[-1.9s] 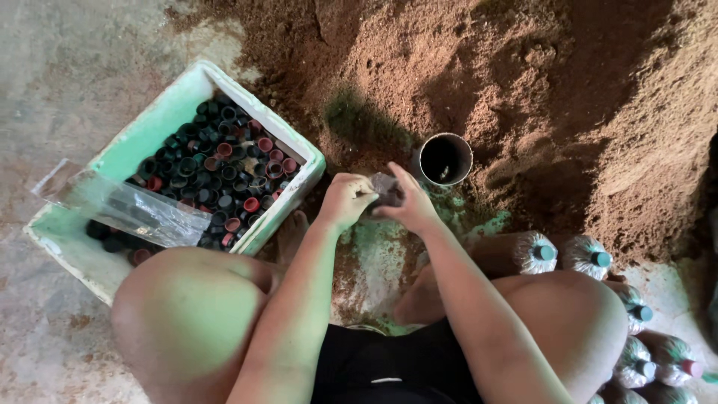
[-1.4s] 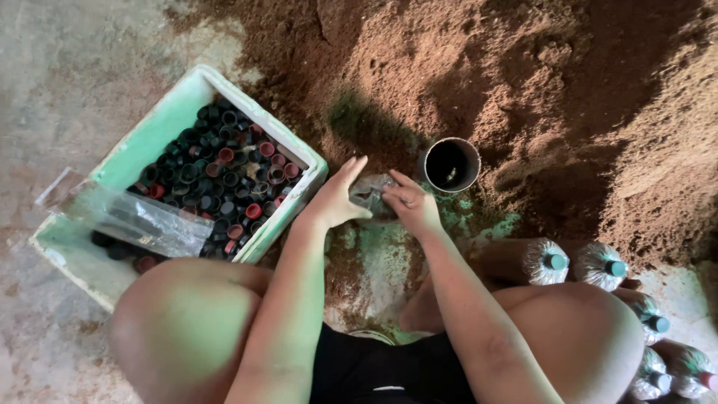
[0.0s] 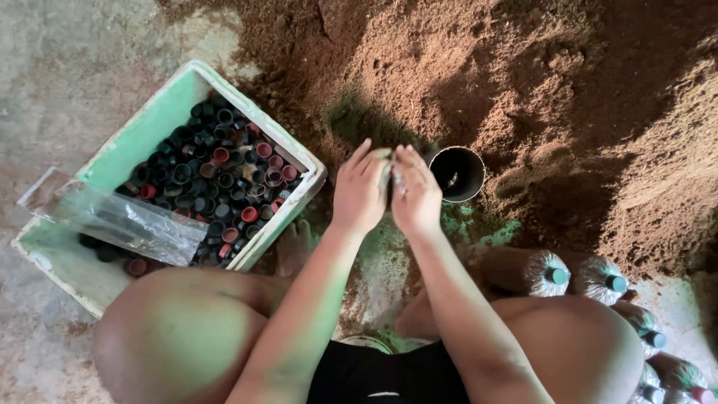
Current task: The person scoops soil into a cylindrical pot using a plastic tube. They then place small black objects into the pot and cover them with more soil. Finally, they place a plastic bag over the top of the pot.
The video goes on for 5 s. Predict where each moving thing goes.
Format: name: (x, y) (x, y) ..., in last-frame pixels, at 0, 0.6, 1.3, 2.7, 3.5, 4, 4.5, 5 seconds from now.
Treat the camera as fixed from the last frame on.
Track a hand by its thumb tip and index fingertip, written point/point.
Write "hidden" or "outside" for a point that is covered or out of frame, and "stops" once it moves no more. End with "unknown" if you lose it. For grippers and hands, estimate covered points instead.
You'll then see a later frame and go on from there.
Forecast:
soil-filled clear plastic bag: (389, 183) (379, 192) (386, 199) (381, 212) (376, 204) (371, 196) (366, 195) (377, 196)
left hand: (389, 168)/(390, 167) (376, 178)/(376, 173) (377, 196)/(382, 175) (380, 213)/(378, 213) (369, 197)/(372, 206) (362, 198)/(365, 196) (356, 201)/(365, 184) (369, 195)/(374, 192)
right hand: (396, 168)/(391, 162) (385, 183)/(386, 167) (393, 192)/(395, 186) (373, 228)/(371, 182) (372, 210)/(367, 189) (367, 209)/(368, 180) (370, 201)/(365, 185) (369, 208)/(370, 178)

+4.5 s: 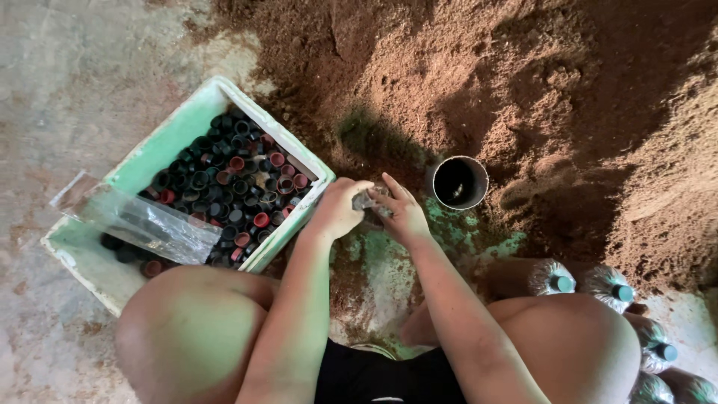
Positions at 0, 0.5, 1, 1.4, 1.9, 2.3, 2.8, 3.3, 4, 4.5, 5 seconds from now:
soil-filled clear plastic bag: (371, 202) (382, 204) (385, 204) (382, 200) (367, 202) (374, 196) (369, 194) (369, 201) (385, 216) stops
left hand: (362, 207)/(371, 191) (375, 202)/(379, 200) (382, 200)/(382, 202) (384, 200)/(384, 194) (354, 186)/(351, 182) (343, 181)/(355, 186) (350, 185)/(356, 194) (351, 199)/(359, 199) (378, 214)/(377, 205) (382, 219)/(381, 210) (372, 211)/(372, 216)
right hand: (375, 209)/(370, 194) (374, 215)/(376, 187) (372, 211)/(373, 184) (370, 209)/(372, 184) (372, 197)/(369, 185) (381, 178)/(378, 169) (372, 183)/(374, 173) (366, 201)/(378, 192) (391, 218)/(394, 210) (399, 224)/(400, 219) (395, 239)/(405, 207)

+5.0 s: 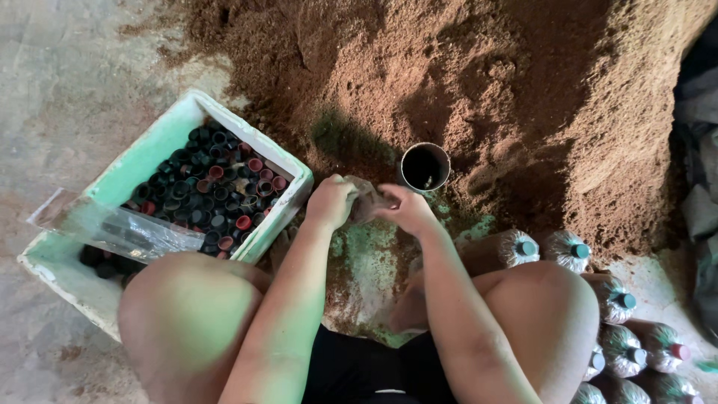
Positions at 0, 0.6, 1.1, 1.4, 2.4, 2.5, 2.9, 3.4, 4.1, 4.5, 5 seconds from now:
soil-filled clear plastic bag: (366, 200) (355, 200) (357, 201) (359, 198) (354, 196) (352, 195) (345, 190) (343, 185) (358, 189) stops
left hand: (348, 194)/(349, 200) (351, 200)/(350, 201) (357, 195)/(356, 203) (359, 192)/(361, 195) (347, 188)/(351, 188) (351, 190)/(353, 186) (326, 172)/(334, 180) (318, 176)/(332, 186) (358, 215)/(353, 171) (364, 200)/(359, 201) (359, 197)/(359, 201)
right hand: (372, 219)/(379, 190) (371, 228)/(349, 203) (355, 214)/(344, 185) (348, 207)/(341, 174) (347, 197)/(337, 175) (345, 193)/(339, 176) (345, 172)/(338, 166) (348, 169)/(348, 160) (353, 196)/(368, 190) (371, 201)/(364, 186) (361, 213)/(356, 183)

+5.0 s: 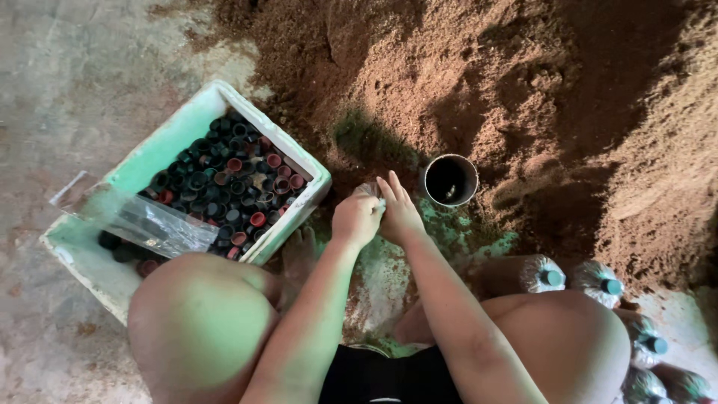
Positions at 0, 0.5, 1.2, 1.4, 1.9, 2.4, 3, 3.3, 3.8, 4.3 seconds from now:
soil-filled clear plastic bag: (372, 200) (371, 204) (365, 198) (366, 191) (369, 201) (386, 213) (368, 205) stops
left hand: (377, 209)/(377, 212) (379, 210)/(374, 211) (343, 189)/(355, 197) (337, 190)/(353, 203) (347, 186)/(357, 194) (387, 193)/(382, 189) (275, 148)/(284, 143) (241, 190)/(245, 187) (252, 228)/(246, 217) (242, 215)/(220, 207)
right hand: (378, 223)/(376, 190) (362, 216)/(354, 187) (369, 179)/(363, 173) (379, 170)/(374, 161) (366, 198)/(379, 194) (386, 191)/(389, 193) (288, 157)/(287, 148) (284, 187)/(282, 187) (272, 186)/(270, 182) (249, 187)/(247, 186)

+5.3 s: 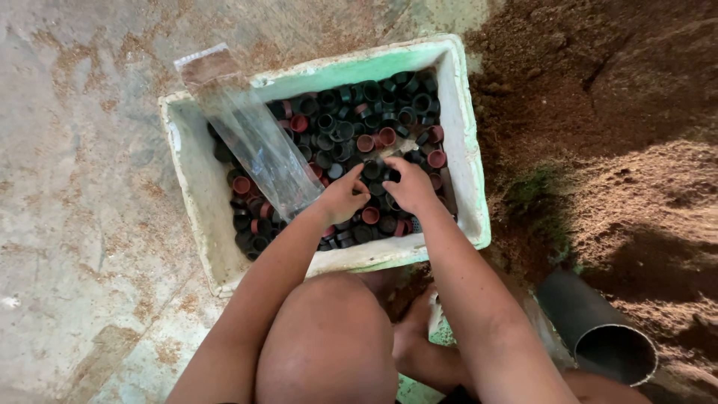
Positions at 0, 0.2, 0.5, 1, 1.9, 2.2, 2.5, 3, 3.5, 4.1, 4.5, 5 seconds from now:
soil-filled clear plastic bag: (541, 325) (541, 325) (541, 325) (541, 325) (541, 325) (541, 325) (541, 325) (529, 353) (513, 323) (514, 326) (524, 336) (516, 314)
black plastic neck ring: (392, 175) (389, 177) (386, 181) (403, 184) (548, 288) (603, 379) (619, 382) (539, 349) (528, 348) (538, 349) (531, 337) (532, 298)
black plastic cap: hidden hidden hidden (347, 156) (525, 252) (587, 341) (600, 368) (546, 350) hidden hidden hidden (615, 371)
left hand: (367, 196)/(359, 165) (368, 201)/(373, 171) (366, 197)/(376, 180) (351, 164)/(342, 149) (526, 276)/(531, 251) (576, 374)/(579, 339) outside/(609, 376) (551, 361)/(545, 349) (516, 318)/(520, 307) (492, 359)/(516, 291) (521, 360)/(563, 327) (522, 335)/(526, 314)
right hand: (383, 181)/(386, 160) (381, 186)/(384, 156) (386, 181)/(385, 174) (391, 182)/(393, 171) (514, 293)/(537, 256) (565, 387)/(603, 349) (570, 383)/(596, 356) (519, 361)/(540, 332) (516, 358)/(556, 323) (516, 353)/(524, 332) (521, 354)/(519, 329) (592, 380)/(602, 351)

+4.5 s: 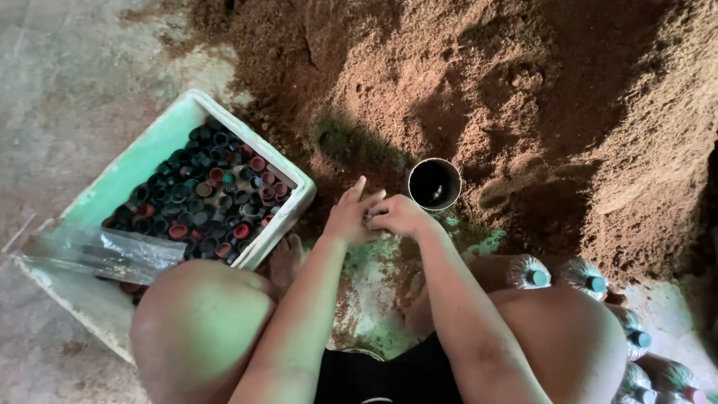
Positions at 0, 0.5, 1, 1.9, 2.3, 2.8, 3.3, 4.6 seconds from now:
black plastic neck ring: (371, 215) (374, 197) (370, 202) hidden hidden hidden hidden hidden
black plastic cap: hidden (401, 187) (380, 210) (377, 215) (377, 211) (376, 213) (366, 214) (372, 216)
left hand: (379, 234)/(384, 194) (387, 224)/(384, 211) (386, 224)/(377, 210) (383, 217)/(383, 205) (381, 217)/(380, 206) (386, 222)/(378, 196) (368, 227)/(364, 199) (369, 222)/(373, 209)
right hand: (369, 228)/(367, 218) (386, 200)/(396, 184) (378, 228)/(368, 203) (371, 225)/(373, 204) (370, 219)/(380, 202) (371, 231)/(374, 213) (359, 222)/(366, 208) (365, 226)/(387, 226)

